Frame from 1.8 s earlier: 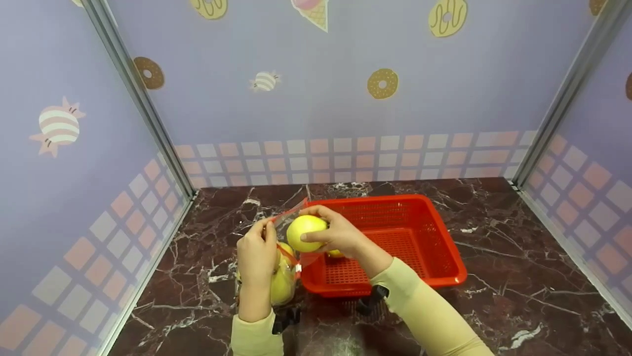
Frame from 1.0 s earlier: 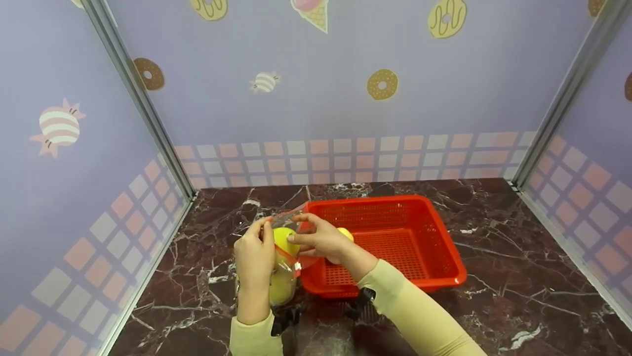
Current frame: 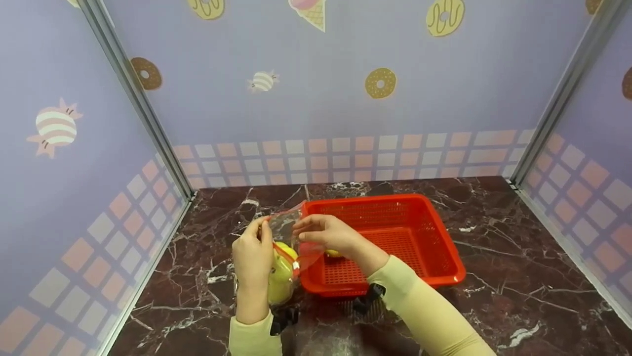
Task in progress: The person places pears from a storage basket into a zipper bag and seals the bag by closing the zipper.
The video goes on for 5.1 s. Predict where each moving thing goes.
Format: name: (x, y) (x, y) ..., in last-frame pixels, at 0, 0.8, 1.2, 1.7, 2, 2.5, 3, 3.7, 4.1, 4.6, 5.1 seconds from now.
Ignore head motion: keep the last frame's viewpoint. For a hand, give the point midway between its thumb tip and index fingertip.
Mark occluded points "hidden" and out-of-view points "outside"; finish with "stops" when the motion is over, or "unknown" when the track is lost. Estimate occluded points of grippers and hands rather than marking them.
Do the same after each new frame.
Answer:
yellow pear: (335, 250) (335, 250) (335, 250) (335, 250) (335, 250) (335, 250) (335, 250) (336, 241) (337, 241) (337, 233) (337, 224)
right hand: (293, 229) (306, 222) (314, 214) (326, 197) (330, 194) (325, 208) (320, 224) (323, 236) (326, 238) (330, 230) (329, 217)

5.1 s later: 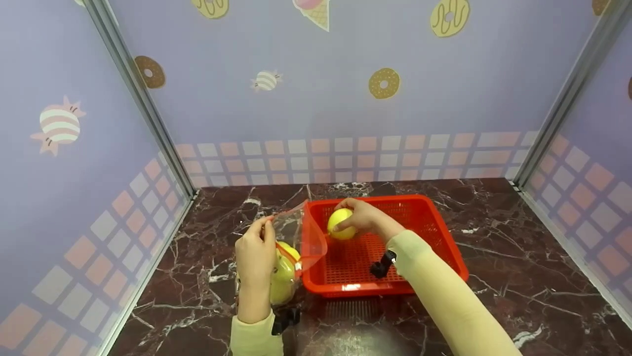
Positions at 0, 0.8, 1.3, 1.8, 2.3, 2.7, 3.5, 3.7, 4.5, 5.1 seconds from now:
yellow pear: (343, 224) (348, 212) (349, 213) (340, 217) (328, 223) (314, 229) (297, 230) (295, 230) (287, 229) (287, 229)
right hand: (331, 217) (338, 201) (341, 200) (333, 205) (321, 210) (306, 218) (288, 220) (289, 219) (313, 220) (313, 236)

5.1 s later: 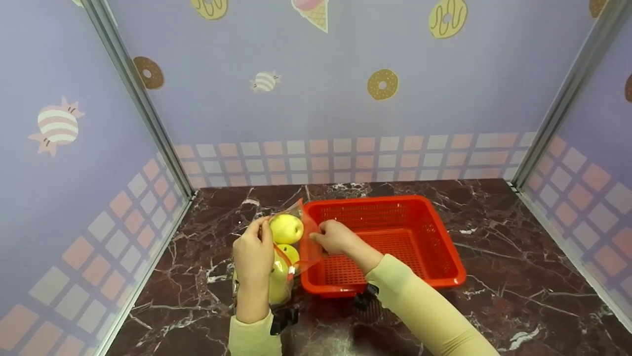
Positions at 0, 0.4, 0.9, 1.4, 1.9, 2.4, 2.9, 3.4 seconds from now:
yellow pear: (285, 257) (283, 262) (273, 245) (266, 255) (261, 263) (247, 262) (239, 251) hidden
yellow pear: (285, 229) (284, 232) (275, 215) (274, 225) (282, 239) (279, 249) (270, 259) hidden
clear zipper bag with red zipper: (281, 257) (279, 253) (267, 242) (265, 249) (266, 250) (263, 249) (253, 251) hidden
left hand: (265, 215) (253, 209) (226, 194) (230, 214) (244, 250) (233, 238) (204, 221) unknown
right hand: (311, 237) (298, 228) (276, 200) (276, 207) (278, 209) (290, 201) (299, 207) unknown

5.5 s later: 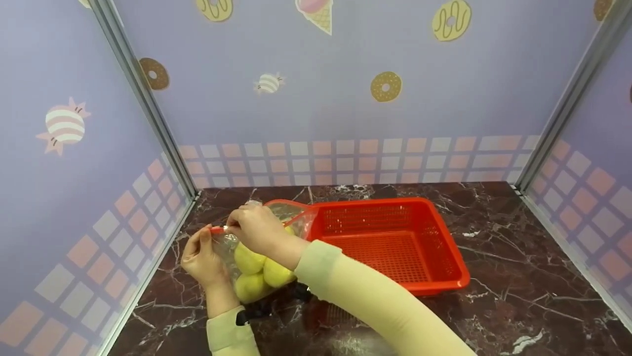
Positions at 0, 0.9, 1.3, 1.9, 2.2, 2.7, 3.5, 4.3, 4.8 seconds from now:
right hand: (225, 224) (236, 223) (244, 222) (258, 218) (265, 216) (278, 214) (296, 211) (312, 206) (306, 207)

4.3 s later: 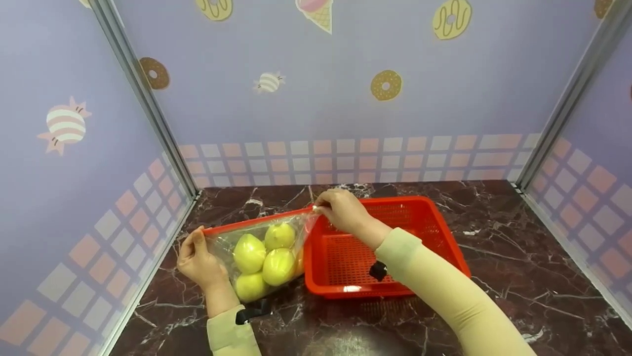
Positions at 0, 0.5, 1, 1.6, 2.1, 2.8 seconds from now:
clear zipper bag with red zipper: (261, 253) (260, 253) (261, 253) (254, 236) (246, 262) hidden
left hand: (196, 226) (194, 225) (201, 222) (264, 216) (260, 220) unknown
right hand: (313, 205) (307, 206) (266, 260) (251, 250) (267, 228) unknown

